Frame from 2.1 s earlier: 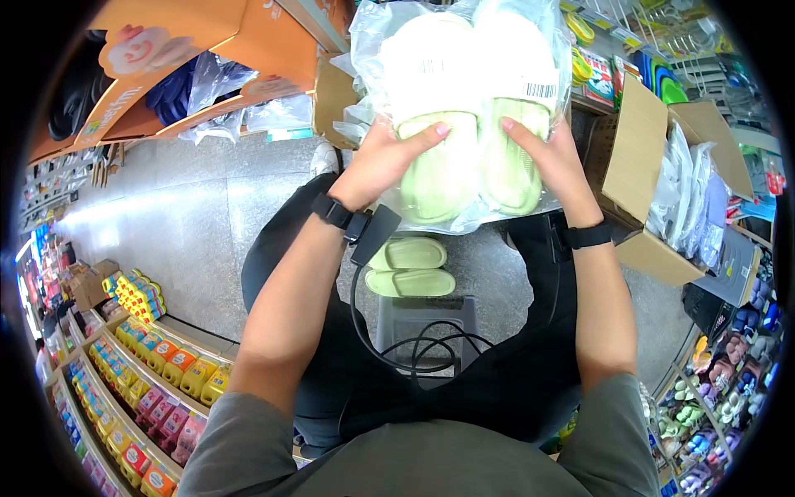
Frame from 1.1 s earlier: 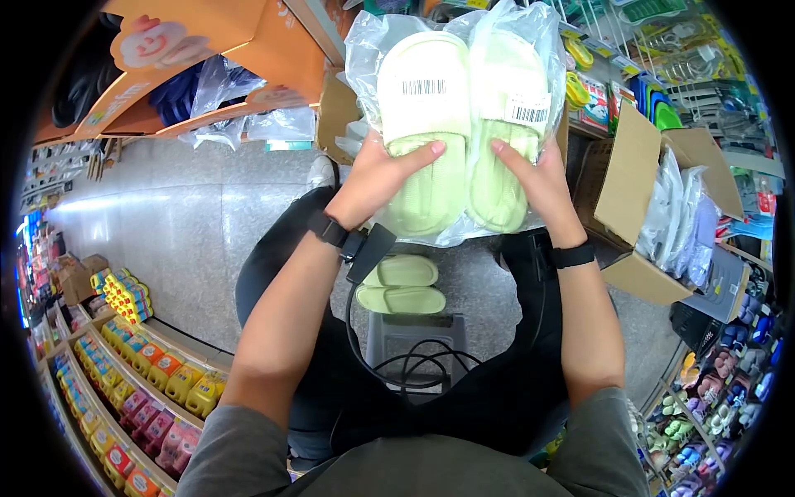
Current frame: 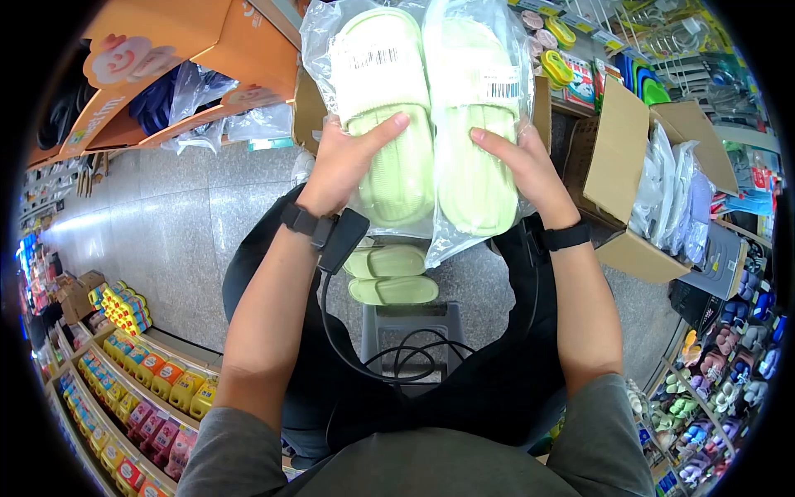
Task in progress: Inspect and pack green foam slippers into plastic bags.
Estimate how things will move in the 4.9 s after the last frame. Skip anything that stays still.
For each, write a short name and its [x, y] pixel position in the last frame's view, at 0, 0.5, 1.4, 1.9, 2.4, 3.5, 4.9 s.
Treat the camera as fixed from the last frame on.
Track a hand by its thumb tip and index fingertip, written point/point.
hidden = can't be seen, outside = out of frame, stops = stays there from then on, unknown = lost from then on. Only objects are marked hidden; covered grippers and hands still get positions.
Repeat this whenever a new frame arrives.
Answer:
green slipper in clear plastic bag: [388, 118] [398, 124] [396, 130] [397, 129] [398, 130] [397, 132] [402, 147]
green slipper in clear plastic bag: [476, 124] [484, 123] [483, 125] [481, 126] [481, 127] [480, 128] [471, 144]
left hand: [406, 122]/[397, 100] [420, 132]/[414, 107] [414, 127]/[410, 108] [417, 129]/[411, 109] [418, 129]/[413, 109] [419, 129]/[412, 110] [417, 137]/[410, 115]

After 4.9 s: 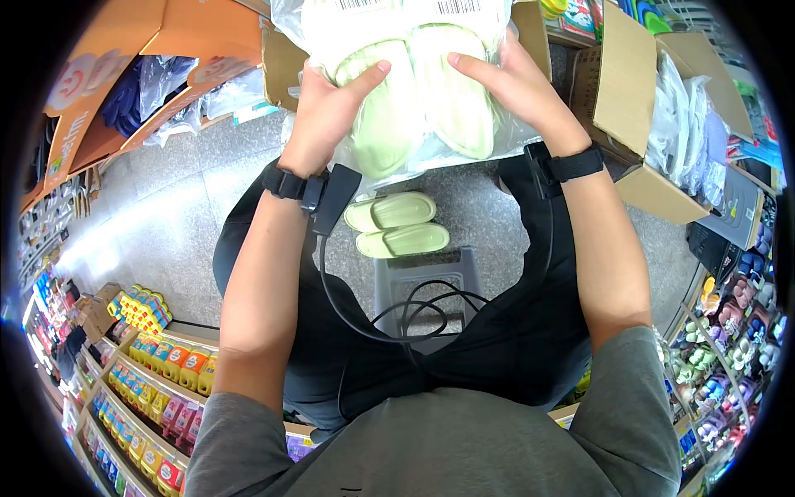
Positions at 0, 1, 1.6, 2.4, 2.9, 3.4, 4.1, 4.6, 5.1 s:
green slipper in clear plastic bag: [375, 81] [377, 74] [378, 74] [333, 51] [341, 58] [430, 63] [435, 121] stops
green slipper in clear plastic bag: [456, 68] [449, 62] [449, 62] [500, 53] [474, 52] [447, 46] [416, 40] stops
unwrapped green foam slipper: hidden [383, 167] [383, 167] [383, 167] [383, 167] [383, 167] [383, 167] [383, 167] [327, 161]
unwrapped green foam slipper: [390, 211] [390, 211] [390, 211] [390, 211] [390, 211] [390, 211] [390, 211] [362, 213] [293, 207]
left hand: [390, 67]/[380, 47] [398, 79]/[364, 49] [398, 79]/[371, 47] [295, 32]/[298, 20] [316, 39]/[311, 25] [373, 55]/[359, 37] [188, 179]/[194, 152] [189, 235]/[188, 220] [173, 248]/[171, 233]
right hand: [449, 58]/[454, 22] [442, 69]/[456, 21] [440, 72]/[454, 22] [513, 30]/[523, 15] [522, 22]/outside [447, 45]/[457, 21] [384, 209]/[379, 192] [362, 207]/[357, 186] [321, 185]/[324, 180]

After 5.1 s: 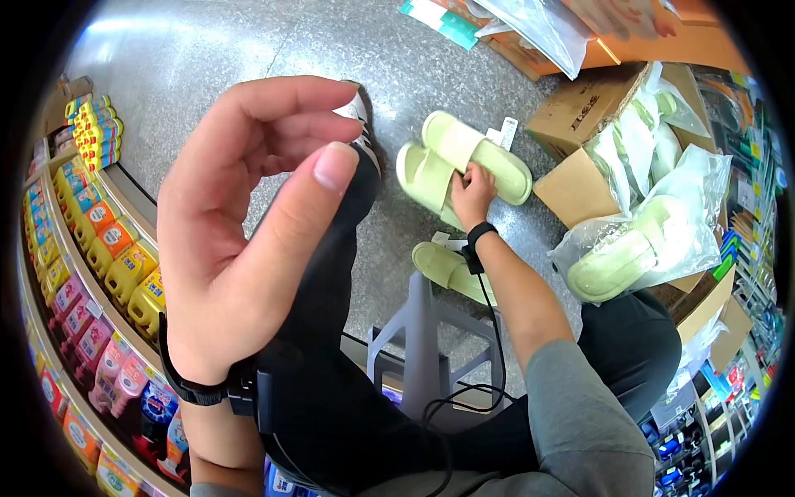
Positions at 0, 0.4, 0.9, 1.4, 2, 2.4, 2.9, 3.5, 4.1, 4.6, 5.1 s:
green slipper in clear plastic bag: [631, 248] [631, 248] [631, 248] [631, 248] [631, 248] [631, 248] [631, 248] [631, 248] [544, 251] [526, 227] [601, 316]
green slipper in clear plastic bag: [698, 186] [698, 186] [698, 186] [698, 186] [698, 186] [698, 186] [698, 186] [698, 186] [698, 186] [698, 186] [690, 223]
unwrapped green foam slipper: [477, 155] [452, 53] [393, 12] stops
unwrapped green foam slipper: [431, 184] [404, 93] [438, 108] [438, 108] [387, 81] [391, 75] [354, 46] stops
unwrapped green foam slipper: [451, 271] [451, 271] [457, 271] [441, 211] [335, 0] stops
left hand: [328, 156]/[338, 94] [328, 148]/[335, 88] [372, 137]/[388, 77] [379, 132]/[395, 77] [326, 142]/[337, 84] [297, 144]/[298, 90] [306, 148]/[308, 90] [440, 170]/[439, 103] [646, 226]/[648, 187] [684, 270]/[688, 248] [691, 266]/[692, 242]
right hand: [454, 175]/[463, 173] [416, 83]/[432, 67] [445, 260]/[462, 256] [454, 194]/[463, 196] [404, 116]/[442, 97] [408, 107]/[426, 102] [466, 82]/[475, 86] [424, 80]/[423, 87] [517, 239]/[560, 248] [469, 225]/[507, 198] [681, 222]/[718, 234]

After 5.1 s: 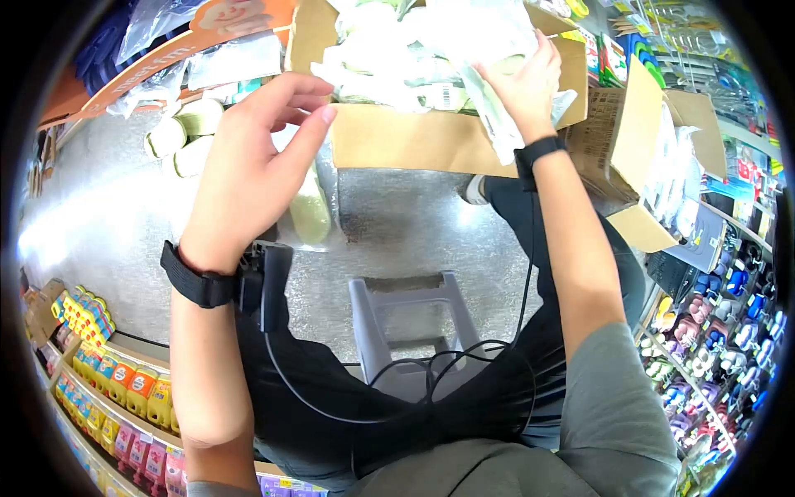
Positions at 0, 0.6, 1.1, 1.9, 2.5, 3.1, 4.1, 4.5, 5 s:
green slipper in clear plastic bag: [497, 56] [456, 124] [439, 168] [408, 112] [398, 117] [402, 115] [401, 112] [404, 112] [398, 116]
left hand: [326, 112]/[328, 92] [372, 93]/[379, 52] [459, 199]/[451, 154] [406, 72]/[403, 60] [390, 80]/[394, 69] [383, 92]/[395, 74] [382, 84]/[389, 69] [388, 81]/[388, 62] [366, 56]/[370, 55]
right hand: [477, 65]/[534, 34] [446, 82]/[513, 12] [451, 155]/[435, 120] [426, 118]/[419, 82] [424, 94]/[405, 73] [431, 87]/[407, 68] [450, 73]/[414, 62] [445, 75]/[421, 63] [462, 60]/[425, 59]

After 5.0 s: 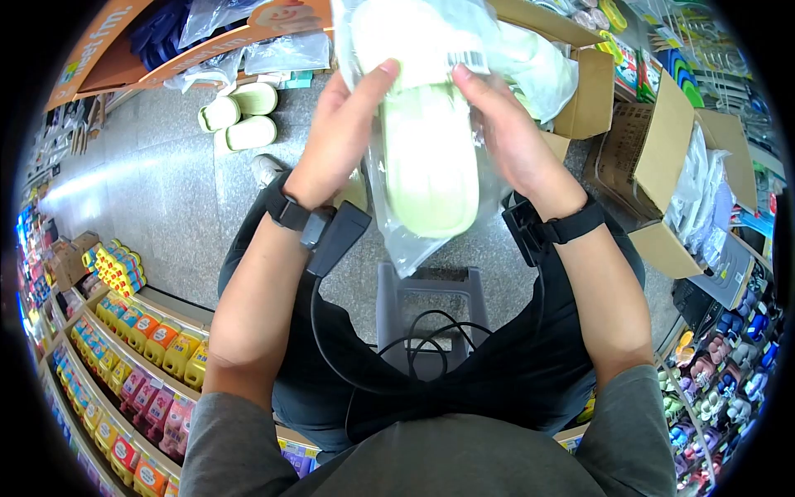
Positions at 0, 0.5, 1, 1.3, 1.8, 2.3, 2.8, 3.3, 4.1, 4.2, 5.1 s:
green slipper in clear plastic bag: [422, 114] [355, 67] [372, 77] [367, 98] [370, 95] [386, 94] [414, 121] [438, 113] [434, 115] [432, 117] [420, 130]
left hand: [388, 66]/[397, 63] [269, 43]/[296, 31] [295, 56]/[326, 39] [256, 39]/[310, 28] [258, 54]/[281, 47] [275, 52]/[297, 50] [367, 70]/[380, 55] [347, 59]/[367, 65] [331, 49]/[339, 36] [338, 50]/[346, 39] [351, 58]/[360, 50]
right hand: [460, 71]/[444, 68] [468, 71]/[487, 61] [454, 100]/[463, 103] [440, 148]/[452, 144] [453, 115]/[461, 101] [460, 114]/[468, 100] [486, 71]/[480, 72] [522, 53]/[514, 41] [527, 54]/[514, 46] [528, 55]/[515, 47] [516, 62]/[526, 40]

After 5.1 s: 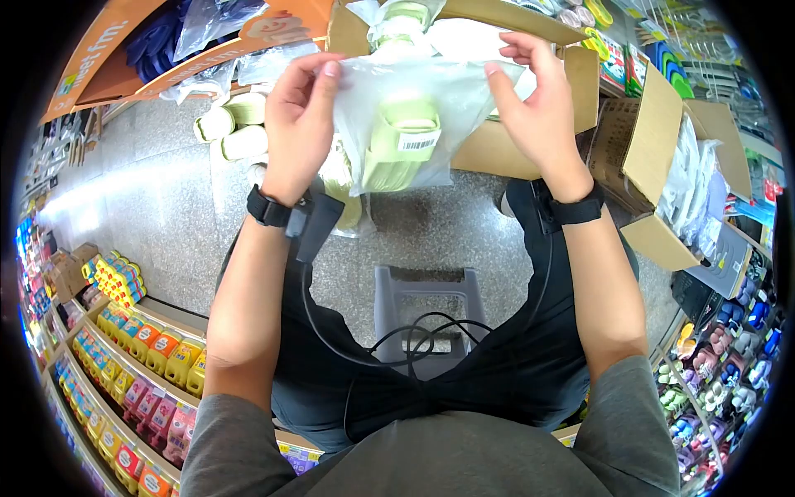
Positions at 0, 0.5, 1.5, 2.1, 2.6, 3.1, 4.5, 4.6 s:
green slipper in clear plastic bag: [404, 134] [413, 161] [381, 130] [420, 135] [423, 148] [398, 121] [386, 112] [386, 112]
left hand: [337, 69]/[345, 60] [415, 121]/[420, 113] [300, 54]/[315, 46] [260, 52]/[286, 30] [404, 123]/[400, 99] [375, 93]/[383, 87] [382, 88]/[382, 74] [382, 91]/[381, 74]
right hand: [495, 64]/[503, 42] [435, 127]/[441, 120] [458, 113]/[475, 81] [450, 93]/[440, 88] [499, 46]/[465, 56] [447, 97]/[440, 88] [420, 155]/[413, 123] [421, 155]/[414, 124]

